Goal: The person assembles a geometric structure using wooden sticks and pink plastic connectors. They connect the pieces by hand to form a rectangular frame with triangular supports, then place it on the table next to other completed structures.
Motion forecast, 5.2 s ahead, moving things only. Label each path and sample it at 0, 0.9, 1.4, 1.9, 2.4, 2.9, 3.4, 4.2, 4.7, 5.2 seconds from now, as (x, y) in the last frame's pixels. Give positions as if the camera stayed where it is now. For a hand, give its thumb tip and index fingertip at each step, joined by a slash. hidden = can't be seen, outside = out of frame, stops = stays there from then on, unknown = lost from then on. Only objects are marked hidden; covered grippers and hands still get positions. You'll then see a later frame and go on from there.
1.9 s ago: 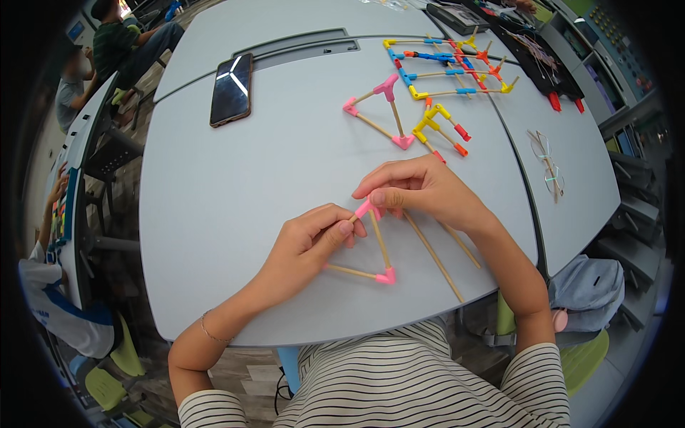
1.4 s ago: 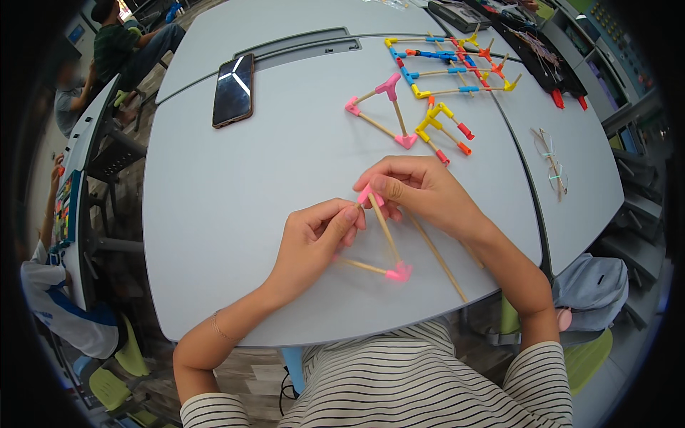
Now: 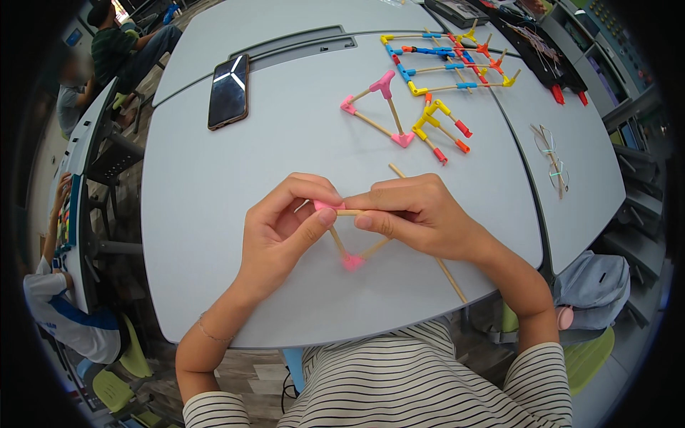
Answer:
stick triangle with pink connectors: (355, 230) (364, 244) (365, 249) (367, 249) (368, 249) (373, 254) (371, 253) (349, 184) (341, 185) (345, 179)
left hand: (330, 216)/(333, 198) (327, 244)/(319, 236) (327, 253)/(317, 249) (326, 257)/(314, 254) (326, 254)/(316, 251) (331, 253)/(326, 243) (341, 246)/(335, 235) (327, 200)/(329, 193) (320, 200)/(323, 192) (327, 198)/(328, 186)
right hand: (359, 223)/(342, 209) (363, 238)/(338, 227) (369, 244)/(338, 233) (378, 241)/(340, 238) (368, 245)/(351, 234) (365, 245)/(356, 237) (360, 237)/(358, 238) (368, 187)/(358, 174) stops

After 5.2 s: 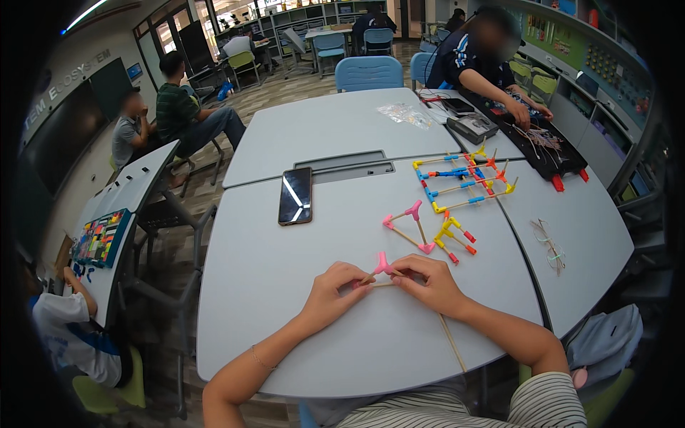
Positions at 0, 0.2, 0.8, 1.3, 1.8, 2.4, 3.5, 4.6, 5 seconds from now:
stick triangle with pink connectors: (382, 276) (384, 278) (384, 280) (382, 282) (376, 276) (358, 292) (341, 299) (318, 282) (324, 284)
long wooden stick: (446, 330) (446, 330) (446, 330) (446, 330) (446, 330) (433, 317) (399, 282) (385, 264) (381, 259)
long wooden stick: (426, 270) (426, 270) (426, 270) (426, 270) (426, 270) (426, 270) (426, 270) (426, 270) (441, 277)
left hand: (367, 289)/(369, 281) (369, 290)/(370, 283) (370, 290)/(372, 286) (369, 292)/(372, 289) (358, 283)/(363, 276) (341, 276)/(357, 272) (357, 282)/(363, 277) (331, 261)/(335, 257) (333, 262)/(336, 257)
right hand: (395, 281)/(391, 270) (395, 282)/(391, 272) (393, 285)/(390, 276) (396, 288)/(389, 280) (394, 286)/(391, 271) (432, 323)/(444, 313) (407, 297)/(406, 291) (438, 277)/(451, 272) (442, 279)/(448, 272)

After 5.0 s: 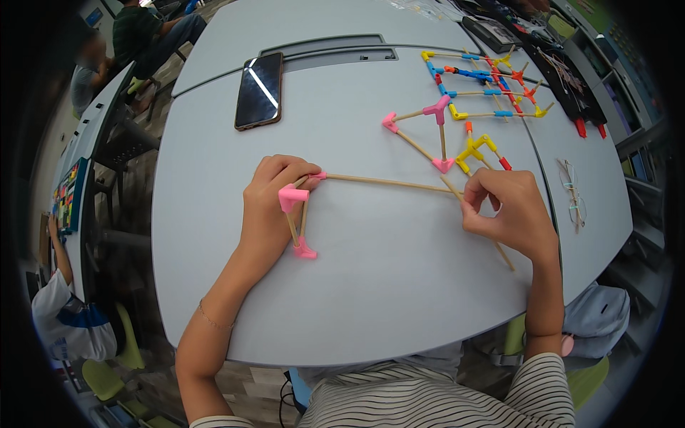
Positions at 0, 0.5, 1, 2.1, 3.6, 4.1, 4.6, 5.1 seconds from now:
stick triangle with pink connectors: (301, 211) (320, 222) (319, 222) (289, 206) (257, 273) (262, 270) (262, 274) (260, 255)
stick triangle with pink connectors: (425, 132) (425, 132) (425, 132) (424, 132) (445, 219) (457, 216) (446, 220) (443, 213)
long wooden stick: (391, 183) (403, 188) (399, 178) (392, 181) (345, 209) (349, 201) (350, 207) (348, 193)
long wooden stick: (478, 221) (404, 260) (404, 259) (383, 258) (370, 289) (377, 281) (377, 285) (366, 275)
left hand: (312, 179)/(316, 171) (324, 186)/(332, 176) (310, 205)/(332, 175) (306, 165)/(317, 169) (367, 209)/(361, 198) (375, 197)/(366, 195) (379, 203)/(368, 201) (334, 141)/(340, 137)
right hand: (464, 213)/(472, 205) (380, 267)/(391, 263) (376, 268)/(386, 264) (437, 162)/(442, 152) (434, 197)/(443, 189) (437, 189)/(435, 179) (424, 195)/(425, 185) (434, 179)/(428, 176)

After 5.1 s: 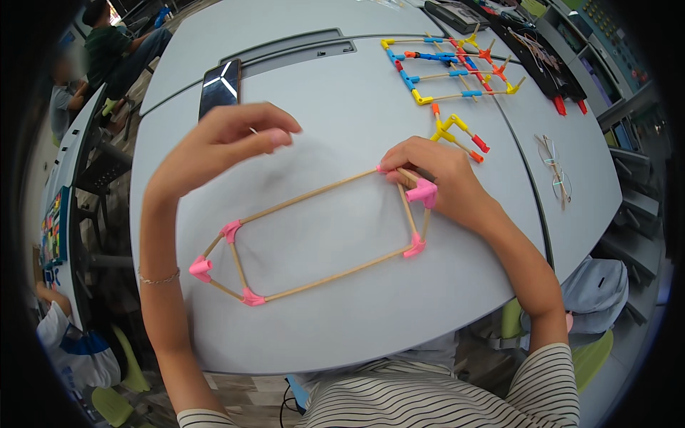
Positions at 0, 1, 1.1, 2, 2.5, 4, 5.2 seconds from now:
stick triangle with pink connectors: (227, 266) (224, 267) (223, 267) (211, 276) (210, 273) stops
stick triangle with pink connectors: (412, 204) (408, 193) (411, 192) (406, 209) (408, 212) (395, 214) (386, 205)
long wooden stick: (307, 195) (290, 186) (294, 187) (287, 211) (288, 210) (293, 202) (288, 198)
long wooden stick: (335, 277) (334, 256) (335, 262) (337, 280) (327, 286) (313, 284) (314, 282)
left hand: (286, 144)/(295, 139) (360, 247)/(367, 227) (358, 254)/(369, 239) (317, 216)/(328, 200) (318, 217)/(331, 199) (370, 272)/(370, 263) (372, 262)/(372, 251)
right hand: (400, 170)/(393, 168) (394, 176)/(388, 167) (398, 173)/(391, 163) (390, 198)/(385, 179) (395, 189)/(410, 184) (403, 272)/(396, 251) (400, 254)/(394, 245)

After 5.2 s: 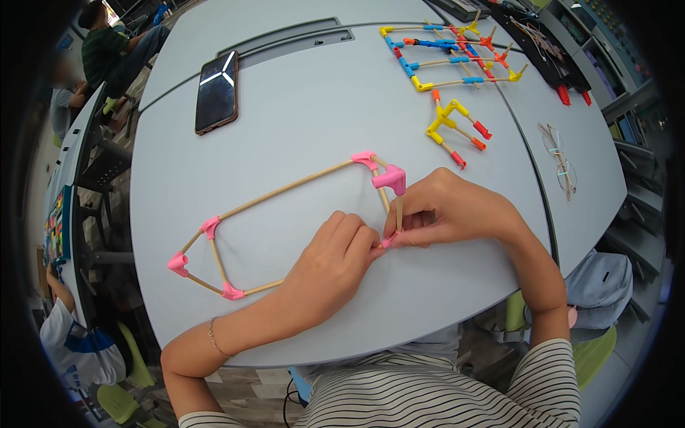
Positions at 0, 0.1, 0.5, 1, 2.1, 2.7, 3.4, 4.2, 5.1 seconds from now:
stick triangle with pink connectors: (207, 262) (206, 263) (207, 262) (208, 261) (212, 249) (214, 248) (230, 224) stops
stick triangle with pink connectors: (385, 194) (385, 193) (383, 192) (385, 195) (393, 196) (394, 196) (410, 165) (411, 160) (411, 167)
long wooden stick: (286, 188) (285, 188) (281, 192) (284, 192) (293, 183) (295, 183) (310, 158) (309, 152) (307, 158)
long wooden stick: (312, 273) (313, 273) (319, 269) (318, 271) (317, 268) (321, 268) (335, 242) (335, 236) (332, 241)
left hand: (371, 252)/(371, 241) (364, 245)/(365, 229) (313, 190)/(317, 172) (311, 192)/(324, 173) (168, 226)/(197, 189) (181, 216)/(207, 188) (201, 168)/(229, 171) (201, 158)/(219, 177) (239, 195)/(244, 171)
right hand: (400, 244)/(394, 235) (401, 244)/(397, 234) (410, 193)/(405, 180) (374, 176)/(362, 159) (409, 137)/(378, 121) (406, 144)/(379, 120) (417, 107)/(387, 92) (412, 103)/(385, 90) (398, 160)/(382, 134)

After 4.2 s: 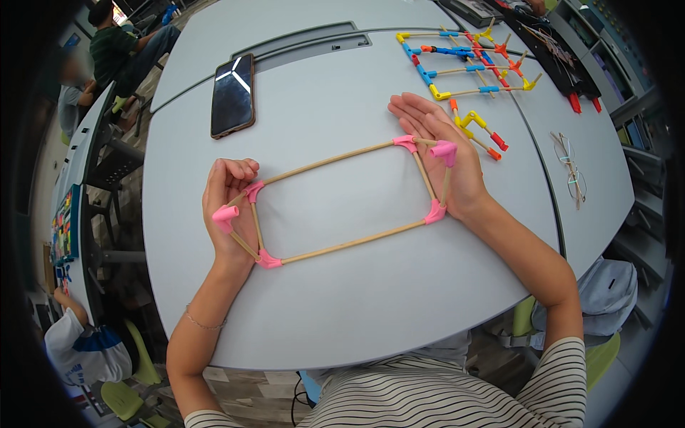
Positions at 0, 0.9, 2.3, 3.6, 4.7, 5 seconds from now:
stick triangle with pink connectors: (429, 169) (429, 175) (434, 178) (433, 180) (444, 193) (445, 198)
long wooden stick: (353, 243) (349, 247) (345, 245) (347, 252) (352, 256) (353, 259)
left hand: (217, 163)/(236, 182) (256, 201)/(261, 177) (259, 178)/(267, 172) (267, 178)/(272, 176) (278, 193)/(278, 175) (273, 187)/(279, 176)
right hand: (431, 112)/(403, 97) (415, 168)/(399, 141) (410, 142)/(408, 130) (404, 150)/(405, 145) (401, 162)/(400, 157) (403, 165)/(404, 162)

